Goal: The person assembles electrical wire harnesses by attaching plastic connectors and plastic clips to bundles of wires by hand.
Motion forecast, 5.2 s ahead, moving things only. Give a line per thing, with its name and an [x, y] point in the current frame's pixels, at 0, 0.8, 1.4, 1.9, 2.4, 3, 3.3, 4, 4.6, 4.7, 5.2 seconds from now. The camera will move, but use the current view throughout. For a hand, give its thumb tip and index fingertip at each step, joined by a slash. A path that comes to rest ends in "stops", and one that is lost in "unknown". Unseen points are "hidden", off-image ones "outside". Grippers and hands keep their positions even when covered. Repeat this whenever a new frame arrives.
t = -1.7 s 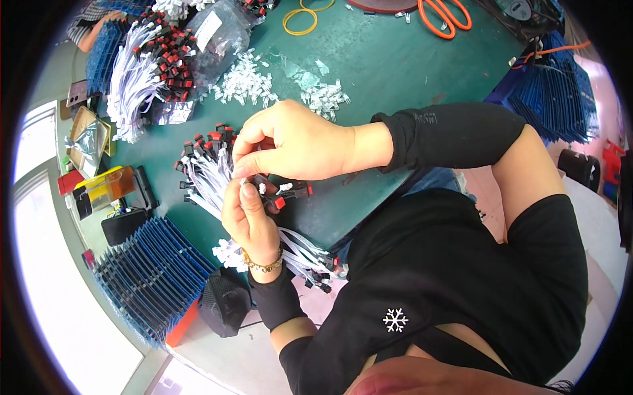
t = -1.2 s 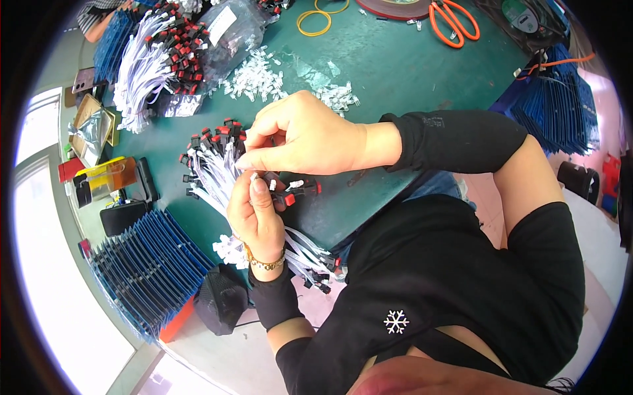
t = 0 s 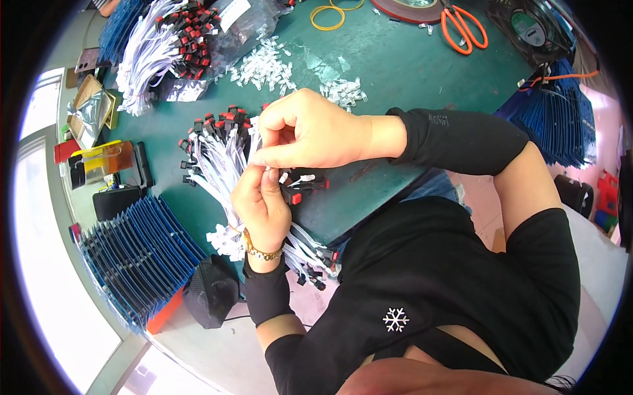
small clear plastic clip: hidden hidden hidden hidden [266, 156] [265, 160] [268, 165] [277, 170] [280, 166] stops
left hand: [268, 166]/[275, 161] [276, 162]/[279, 164] [270, 160]/[275, 160] [289, 166]/[288, 165] [279, 165]/[281, 164] [278, 170]/[274, 171] [280, 172]/[276, 174] [283, 175]/[280, 178] [276, 167]/[274, 169] [275, 165]/[273, 166] [289, 169]/[282, 170]
right hand: [261, 161]/[281, 153] [264, 165]/[288, 152] [262, 155]/[269, 153] [297, 58]/[294, 54] [271, 147]/[266, 144] [268, 151]/[267, 150] [270, 154]/[268, 148] [277, 164]/[279, 163] [270, 158]/[269, 160] stops

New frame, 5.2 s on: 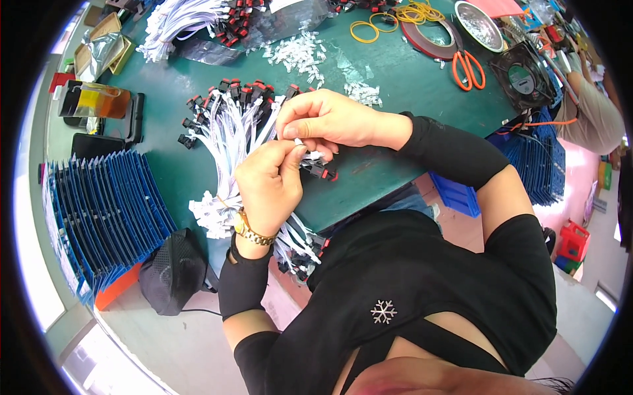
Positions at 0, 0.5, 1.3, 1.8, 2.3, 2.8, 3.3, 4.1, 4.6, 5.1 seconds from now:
bundle of white wires with red and black switches: [230, 146] [229, 150] [232, 146] [237, 158] [252, 168] [251, 156] [250, 148] stops
small clear plastic clip: hidden hidden hidden hidden hidden hidden hidden [292, 106] [291, 115] [289, 121]
left hand: [300, 149]/[294, 149] [299, 146]/[292, 144] [308, 169]/[307, 155] [315, 204]/[314, 199] [274, 130]/[261, 125] [295, 121]/[282, 124] [282, 118]/[281, 110] [273, 117]/[265, 112] [275, 125]/[266, 115] [274, 131]/[265, 116]
right hand: [287, 131]/[284, 139] [298, 130]/[298, 129] [305, 114]/[301, 109] [293, 85]/[293, 82] [321, 91]/[318, 82] [333, 98]/[322, 91] [328, 86]/[325, 78] [300, 110]/[292, 104] [304, 113]/[298, 107] [308, 112]/[294, 112]

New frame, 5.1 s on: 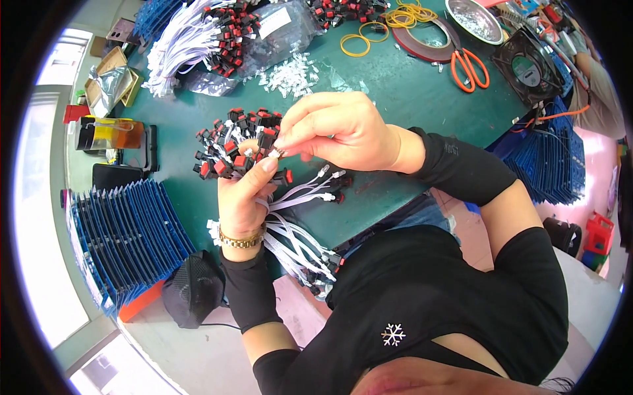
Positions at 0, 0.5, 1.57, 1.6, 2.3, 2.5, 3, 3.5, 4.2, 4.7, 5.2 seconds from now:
small clear plastic clip: [280, 151] [274, 153] [280, 153] [279, 154] [288, 166] hidden hidden hidden hidden hidden hidden
left hand: [271, 160]/[262, 145] [264, 164]/[259, 145] [272, 161]/[262, 148] [272, 162]/[262, 149] [284, 165]/[274, 161] [285, 168]/[278, 161] [273, 158]/[281, 148] [289, 161]/[287, 150] [308, 167]/[306, 165] [296, 161]/[293, 159] [264, 144]/[272, 140]
right hand: [299, 139]/[283, 142] [287, 149]/[276, 146] [295, 144]/[282, 146] [295, 143]/[282, 147] [301, 155]/[288, 159] [298, 165]/[288, 164] [303, 144]/[291, 134] [321, 161]/[310, 156] [323, 253]/[321, 238] [338, 98]/[336, 92] [278, 141]/[274, 133]

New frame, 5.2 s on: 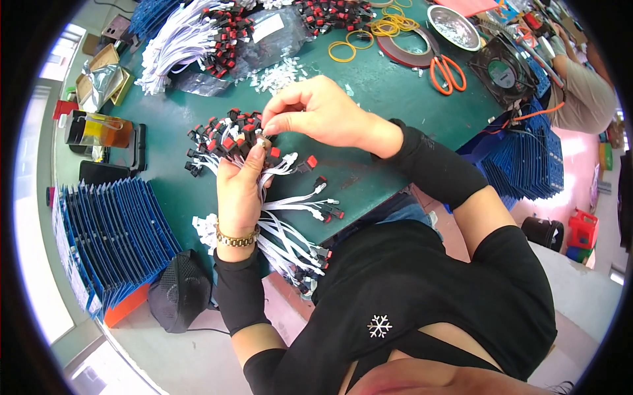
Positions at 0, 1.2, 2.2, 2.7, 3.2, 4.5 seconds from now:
bundle of white wires with red and black switches: [247, 170] [244, 170] [231, 172] [240, 176] [243, 175] [233, 176]
small clear plastic clip: [264, 134] [269, 144] hidden hidden [272, 144] [289, 166]
left hand: [256, 139]/[263, 136] [274, 150]/[270, 143] [276, 156]/[274, 153] [276, 160]/[272, 155] [268, 158]/[265, 142] [277, 162]/[282, 145]
right hand: [270, 135]/[266, 128] [273, 136]/[270, 134] [276, 146]/[274, 143] [272, 144]/[275, 147] [276, 137]/[272, 138] [295, 165]/[287, 162]

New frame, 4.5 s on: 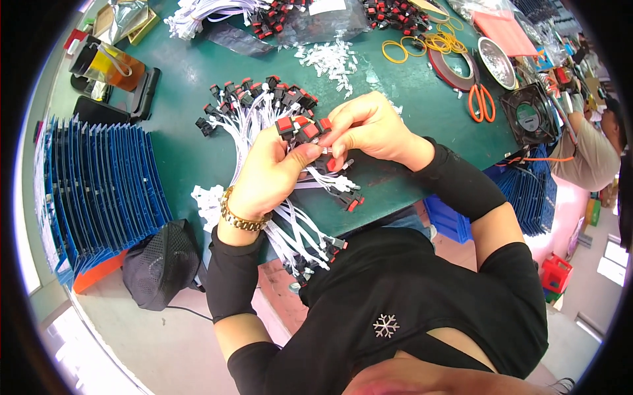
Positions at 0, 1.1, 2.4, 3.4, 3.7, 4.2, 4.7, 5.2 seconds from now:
bundle of white wires with red and black switches: [261, 146] [266, 138] [267, 142] [274, 147] stops
small clear plastic clip: [327, 150] [321, 138] [312, 121] hidden hidden hidden hidden hidden
left hand: [318, 143]/[324, 126] [311, 137]/[312, 123] [294, 127]/[297, 116] [305, 147]/[305, 129] [294, 127]/[297, 115] [307, 135]/[306, 117] [308, 142]/[310, 133] [294, 134]/[297, 130]
right hand: [333, 151]/[326, 145] [332, 139]/[319, 131] [328, 125]/[319, 116] [329, 140]/[316, 122] [332, 124]/[320, 109] [334, 180]/[341, 175] [357, 104]/[353, 96] [317, 111]/[308, 104]

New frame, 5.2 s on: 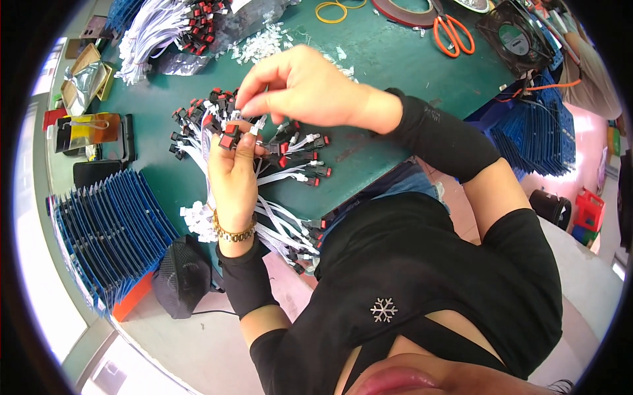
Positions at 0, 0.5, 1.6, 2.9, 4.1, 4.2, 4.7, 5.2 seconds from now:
small clear plastic clip: [238, 115] [249, 128] hidden [249, 112] [248, 133] [248, 133] [252, 134] [256, 137]
left hand: [248, 134]/[251, 129] [243, 137]/[242, 132] [238, 137]/[238, 132] [242, 139]/[243, 134] [246, 144]/[242, 137] [244, 145]/[241, 138] [249, 142]/[245, 136] [252, 143]/[252, 136]
right hand: [252, 109]/[243, 105] [255, 119]/[245, 118] [258, 133]/[248, 123] [256, 105]/[253, 101] [253, 126]/[256, 125] [253, 126]/[256, 125] [255, 130]/[259, 125] [258, 131]/[266, 127]

